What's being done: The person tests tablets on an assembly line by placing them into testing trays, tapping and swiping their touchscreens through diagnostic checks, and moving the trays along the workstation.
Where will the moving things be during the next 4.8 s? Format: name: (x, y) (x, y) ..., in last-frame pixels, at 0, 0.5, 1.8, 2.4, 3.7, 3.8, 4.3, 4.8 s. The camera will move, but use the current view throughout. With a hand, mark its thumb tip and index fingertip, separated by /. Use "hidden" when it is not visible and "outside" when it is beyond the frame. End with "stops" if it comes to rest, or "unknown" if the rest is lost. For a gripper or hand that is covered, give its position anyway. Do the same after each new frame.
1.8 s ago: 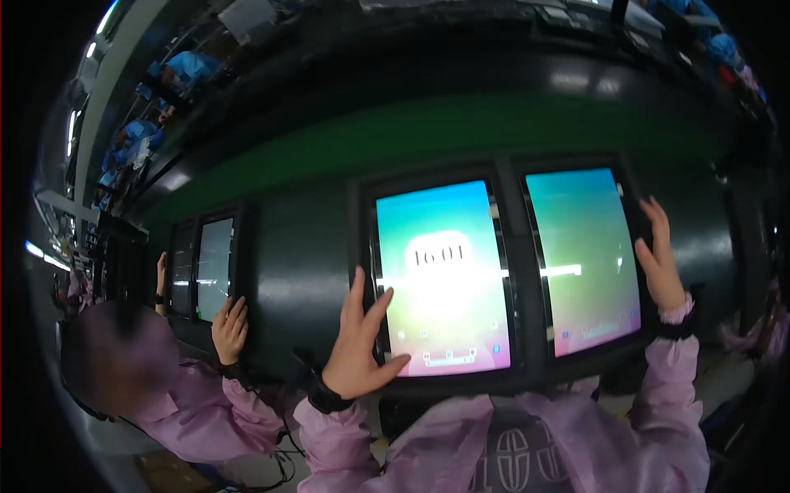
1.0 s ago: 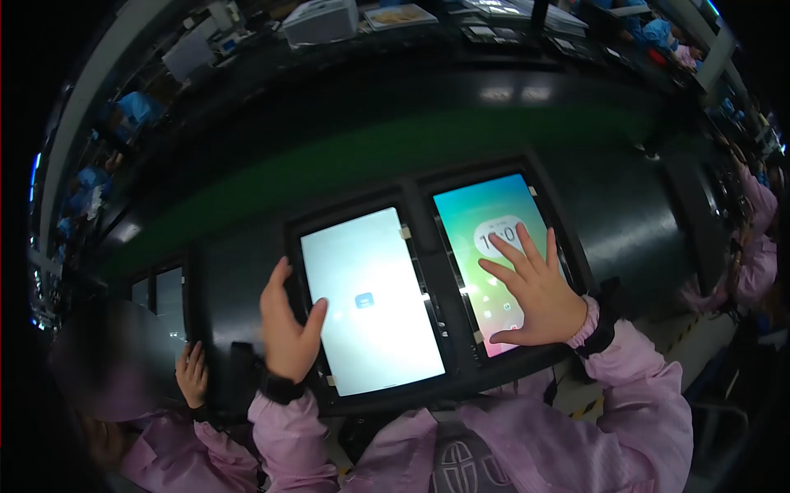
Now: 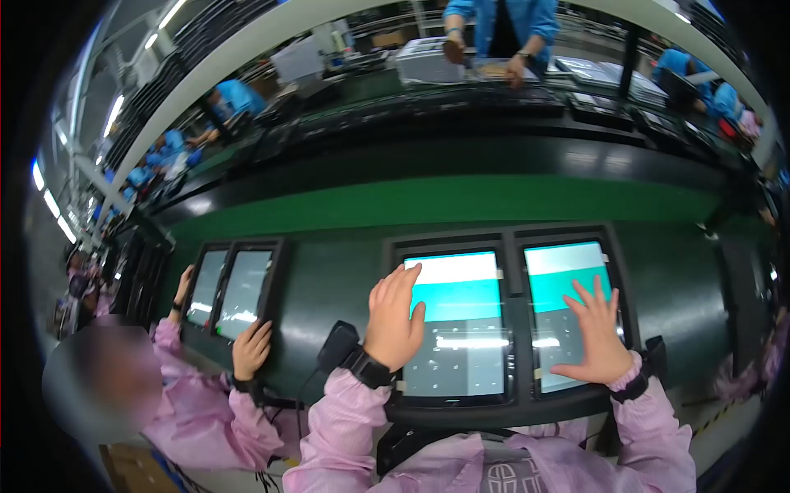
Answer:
left hand: (417, 303)/(419, 267) (457, 301)/(468, 295) (399, 331)/(411, 324) (402, 350)/(403, 349) (457, 313)/(476, 302) (450, 313)/(469, 304) (441, 313)/(464, 302) (416, 304)/(428, 298)
right hand: (554, 369)/(568, 300) (582, 328)/(599, 282) (588, 325)/(605, 288) (554, 359)/(564, 320) (588, 315)/(603, 286) (587, 315)/(601, 284) (587, 315)/(602, 272) (587, 308)/(603, 271)

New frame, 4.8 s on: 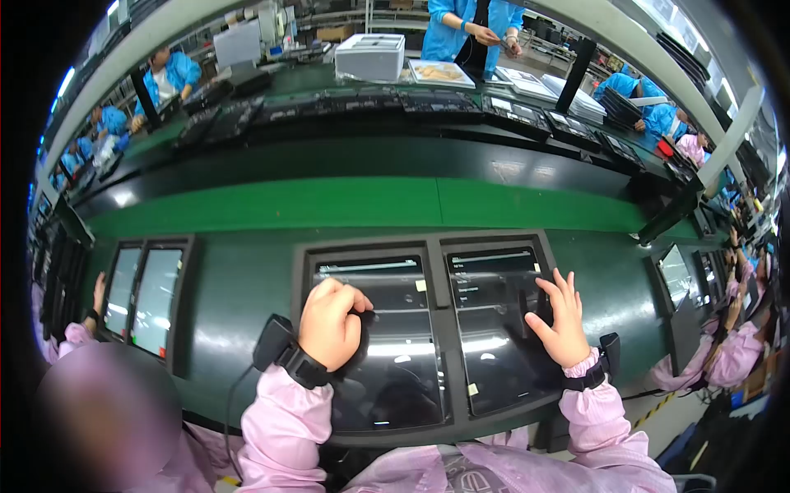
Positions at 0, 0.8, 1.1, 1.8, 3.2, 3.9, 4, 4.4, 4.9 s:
left hand: (340, 316)/(353, 309) (305, 317)/(311, 295) (295, 309)/(284, 269) (321, 304)/(314, 267) (309, 310)/(310, 269) (308, 317)/(298, 262) (314, 331)/(294, 270) (322, 391)/(290, 332) (331, 400)/(283, 326)
right hand: (527, 318)/(542, 281) (457, 318)/(466, 272) (467, 316)/(478, 267) (482, 313)/(490, 263) (470, 310)/(486, 258) (473, 311)/(487, 262) (478, 319)/(490, 258) (477, 309)/(491, 259) (479, 394)/(449, 307)

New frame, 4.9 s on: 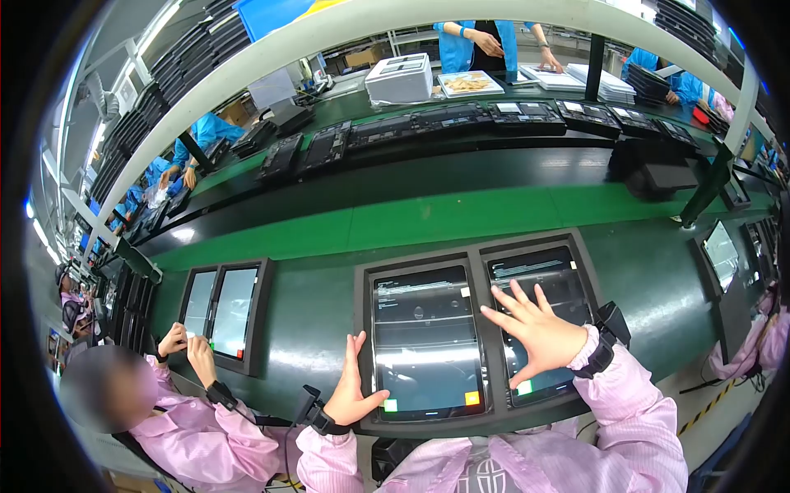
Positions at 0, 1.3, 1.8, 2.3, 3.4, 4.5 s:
left hand: (388, 393)/(348, 333) (336, 351)/(300, 320) (300, 387)/(289, 373) (372, 324)/(369, 289) (385, 399)/(359, 337) (370, 351)/(343, 301)
right hand: (516, 386)/(486, 309) (518, 323)/(519, 267) (526, 310)/(531, 306) (518, 306)/(530, 294) (517, 384)/(492, 308) (511, 337)/(516, 275)

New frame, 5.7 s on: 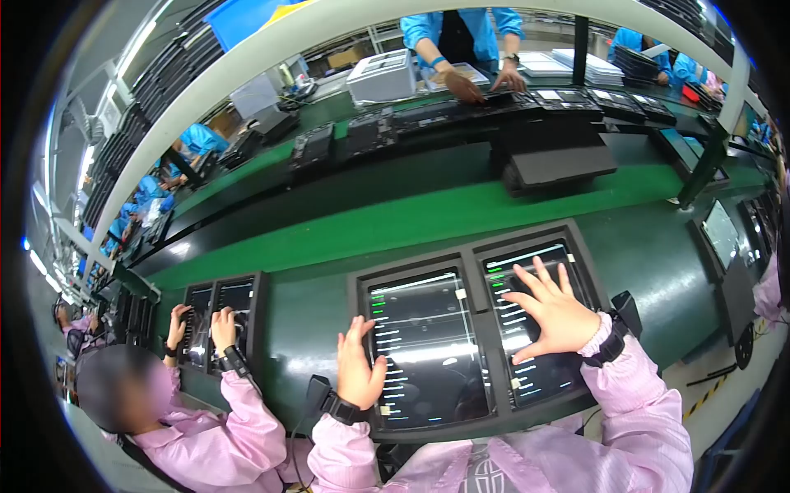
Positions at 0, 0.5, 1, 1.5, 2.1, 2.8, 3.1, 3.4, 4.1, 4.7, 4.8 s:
black foam tray with two tablets: (486, 338) (486, 338) (509, 334) (367, 353) (296, 309) (309, 303) (316, 307) stops
black foam tray with two tablets: hidden hidden hidden (464, 370) (464, 370) (475, 374) (489, 359) (506, 357) (497, 315) stops
left hand: (381, 360)/(358, 319) (361, 349)/(338, 324) (384, 350)/(378, 334) (311, 426)/(310, 417) (277, 407)/(282, 389) (292, 393)/(290, 381) (319, 403)/(280, 389) (427, 358)/(393, 320) (469, 261)/(451, 256) stops
right hand: (516, 364)/(511, 295) (574, 293)/(590, 236) (630, 305)/(623, 306) (464, 215)/(445, 228) (331, 258)/(335, 263) (381, 273)/(385, 295) (537, 306)/(554, 272) (580, 358)/(608, 328) (554, 280)/(573, 234) stops

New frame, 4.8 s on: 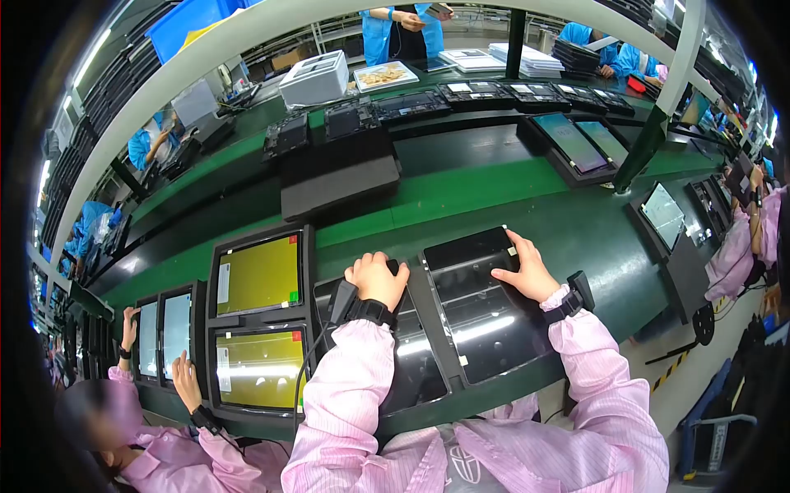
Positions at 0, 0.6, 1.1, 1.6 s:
left hand: (403, 266)/(386, 262) (396, 265)/(378, 259) (345, 302)/(324, 285) (321, 339)/(292, 303)
right hand: (494, 274)/(509, 229) (502, 270)/(513, 250) (505, 269)/(514, 252) (513, 264)/(535, 222)

